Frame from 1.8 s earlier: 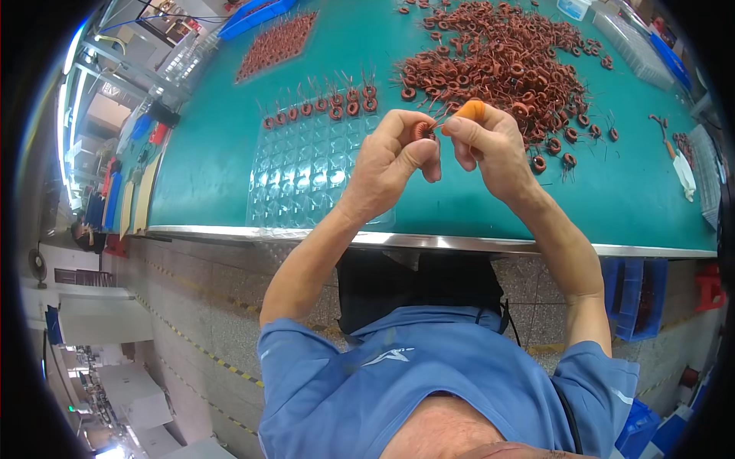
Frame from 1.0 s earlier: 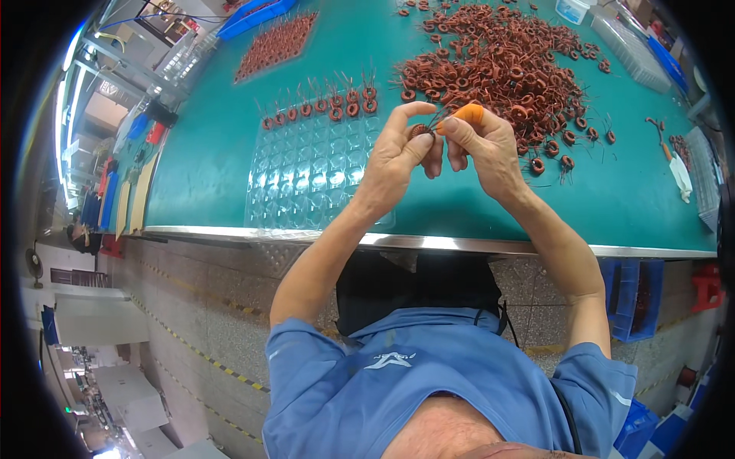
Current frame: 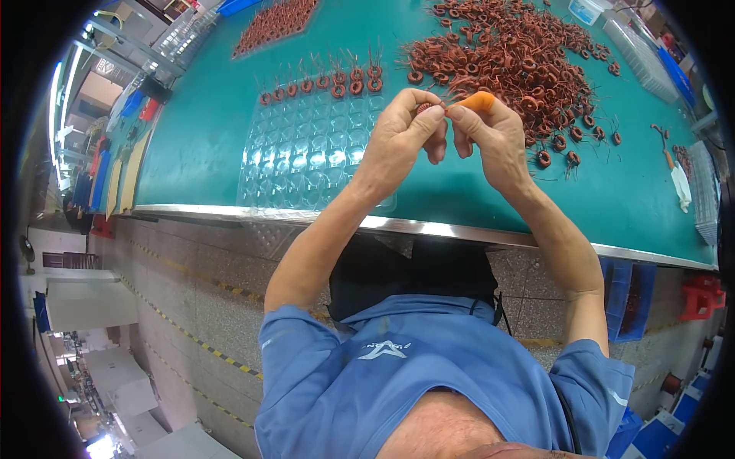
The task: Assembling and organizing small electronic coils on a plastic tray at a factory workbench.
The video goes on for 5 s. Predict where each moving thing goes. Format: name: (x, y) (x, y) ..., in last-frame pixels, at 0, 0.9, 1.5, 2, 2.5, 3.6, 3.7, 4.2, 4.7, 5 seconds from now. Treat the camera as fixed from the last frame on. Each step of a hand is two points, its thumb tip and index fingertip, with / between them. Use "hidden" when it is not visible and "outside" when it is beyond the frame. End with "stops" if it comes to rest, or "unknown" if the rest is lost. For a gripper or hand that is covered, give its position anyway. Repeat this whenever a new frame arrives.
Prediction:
copper wire ring coil: (427, 111) (304, 92) (323, 89) (306, 95) (320, 95) stops
copper wire ring coil: hidden hidden hidden hidden (476, 121) (426, 152) (427, 174) (411, 199) (398, 201) (366, 184)
left hand: (438, 109)/(441, 107) (308, 85)/(309, 82) (320, 84)/(319, 82) (308, 94)/(307, 90) (311, 92)/(307, 87) (440, 159)/(441, 144) (443, 183)/(440, 163) (415, 203)/(427, 182) (408, 198)/(418, 189) (370, 178)/(380, 172)
right hand: (456, 107)/(453, 114) (484, 115)/(486, 99) (484, 121)/(477, 110) (481, 117)/(479, 102) (490, 100)/(493, 83) (465, 130)/(458, 99) (441, 150)/(433, 136) (441, 175)/(440, 167) (428, 189)/(431, 183) (404, 173)/(407, 166)

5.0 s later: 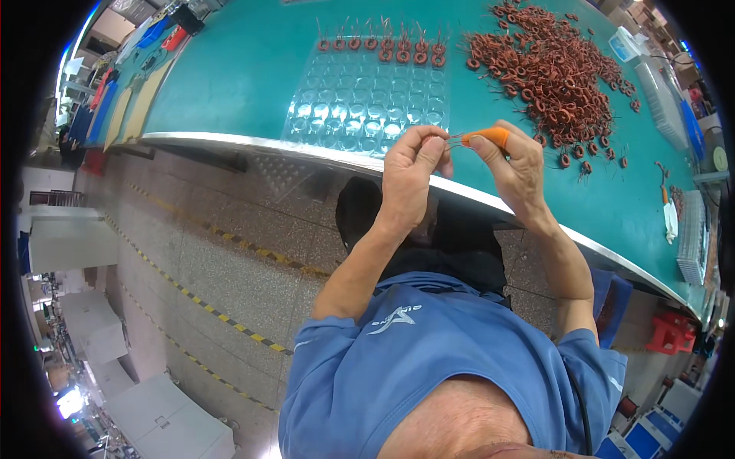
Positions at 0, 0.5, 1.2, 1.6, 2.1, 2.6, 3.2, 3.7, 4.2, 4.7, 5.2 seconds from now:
copper wire ring coil: (433, 142) (435, 149) (434, 146) (466, 152) (458, 168) (469, 176) (452, 159) (470, 173) (488, 173) (468, 174) (365, 83)
left hand: (439, 139)/(447, 136) (445, 153)/(449, 143) (442, 152)/(443, 131) (469, 159)/(468, 141) (464, 169)/(462, 156) (467, 175)/(472, 171) (455, 157)/(457, 154) (462, 185)/(465, 162) (484, 186)/(469, 161) (468, 171)/(467, 157) (362, 81)/(365, 79)
right hand: (471, 142)/(472, 137) (470, 134)/(463, 138) (484, 160)/(474, 141) (508, 137)/(488, 156) (496, 142)/(489, 151) (506, 149)/(495, 140) (503, 143)/(491, 140) (480, 161)/(471, 169) (498, 165)/(494, 171) (486, 163)/(473, 146) (517, 165)/(521, 149)

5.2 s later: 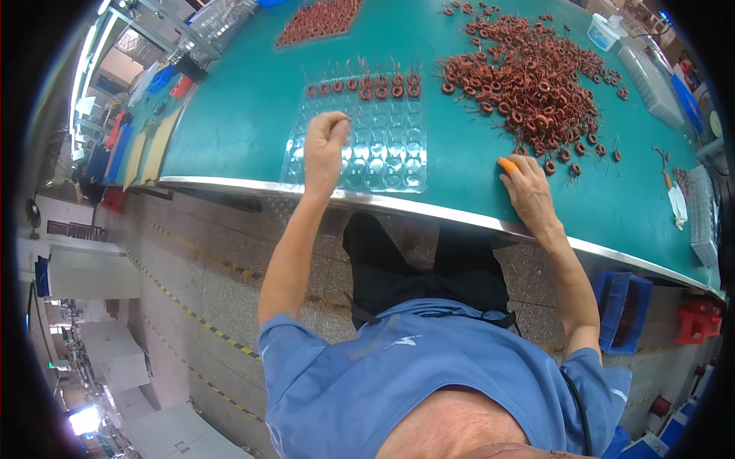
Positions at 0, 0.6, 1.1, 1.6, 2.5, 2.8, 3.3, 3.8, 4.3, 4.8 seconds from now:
copper wire ring coil: (343, 124) (351, 95) stops
copper wire ring coil: hidden hidden (474, 159) (485, 181) (456, 166) (463, 171) (457, 188) (459, 199) (453, 192) (464, 193)
left hand: (343, 121)/(346, 119) (348, 91)/(347, 88) (477, 156)/(485, 158) (481, 174)/(494, 181) (467, 173)/(471, 156) (469, 178)/(471, 163) (470, 192)/(474, 189) (469, 201)/(474, 194) (463, 192)/(465, 186) (466, 200)/(469, 185)
right hand: (504, 179)/(505, 163) (502, 181)/(504, 165) (472, 177)/(483, 142) (498, 166)/(494, 164) (483, 175)/(481, 171) (510, 163)/(490, 179) (493, 165)/(481, 171) (493, 179)/(488, 174) (505, 174)/(505, 167) (483, 182)/(477, 196)

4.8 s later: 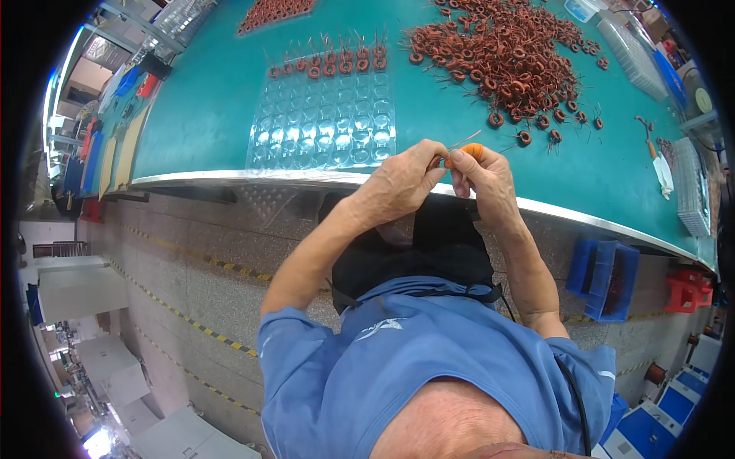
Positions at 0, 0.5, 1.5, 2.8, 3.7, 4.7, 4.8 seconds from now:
copper wire ring coil: (438, 163) (445, 164) (292, 83) (300, 75) stops
copper wire ring coil: (524, 138) (524, 138) hidden (511, 130) (467, 147) (426, 142) (424, 142)
left hand: (440, 170)/(442, 154) (458, 177)/(459, 159) (295, 80)/(294, 78) (468, 138)/(467, 118) (473, 159)/(471, 142) (436, 140)/(442, 141) (435, 139)/(441, 140)
right hand: (457, 150)/(452, 165) (477, 155)/(471, 164) (503, 145)/(521, 125) (533, 130)/(529, 116) (481, 134)/(476, 136) (465, 138)/(462, 136) (463, 139)/(461, 136)

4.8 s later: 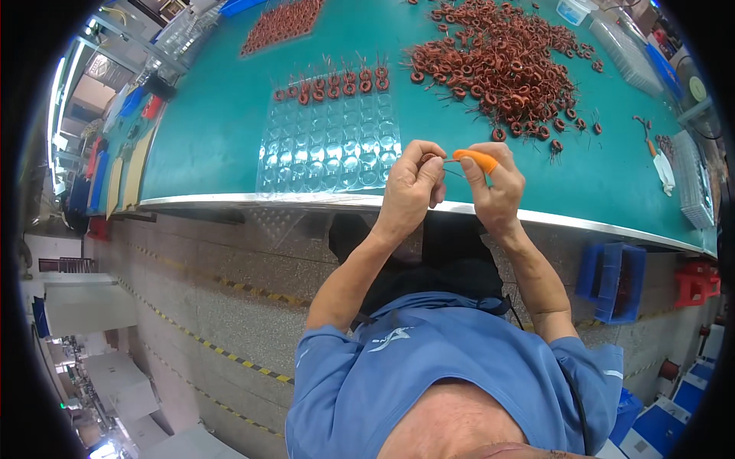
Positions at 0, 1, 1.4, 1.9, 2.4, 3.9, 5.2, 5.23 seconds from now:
copper wire ring coil: (428, 161) (421, 166) (424, 177) (427, 184) (436, 193) (446, 174) (335, 149) (321, 145)
left hand: (438, 157)/(445, 157) (431, 172)/(430, 161) (438, 184)/(434, 171) (440, 188)/(440, 182) (438, 191)/(448, 195) (443, 179)/(449, 168) (335, 137)/(338, 134) (322, 132)/(325, 129)
right hand: (466, 156)/(463, 153) (473, 150)/(456, 162) (465, 154)/(455, 169) (458, 170)/(449, 172) (467, 182)/(465, 159) (467, 167)/(464, 173) (499, 138)/(505, 125) (502, 137)/(508, 123)

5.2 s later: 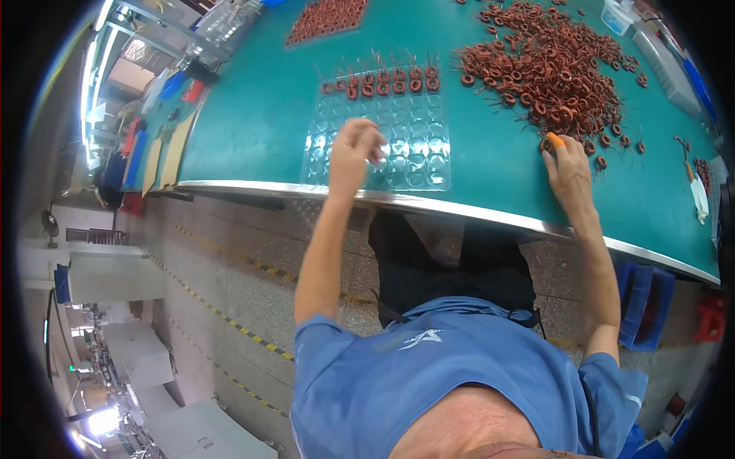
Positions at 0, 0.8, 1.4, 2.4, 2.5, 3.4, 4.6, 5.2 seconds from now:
copper wire ring coil: (372, 143) (339, 92) stops
copper wire ring coil: (547, 146) (551, 146) (523, 151) (508, 170) (504, 164) (480, 156) (470, 167) (476, 174)
left hand: (372, 129)/(376, 127) (338, 89)/(336, 87) (524, 144)/(532, 140) (509, 163)/(521, 167) (506, 154)/(516, 159) (484, 148)/(491, 156) (478, 174)/(479, 157) (484, 180)/(487, 160)
right hand: (550, 150)/(558, 137) (543, 152)/(548, 130) (523, 150)/(527, 132) (514, 161)/(519, 151) (516, 165)/(526, 166) (501, 142)/(500, 148) (500, 160)/(496, 163) (514, 162)/(498, 163)

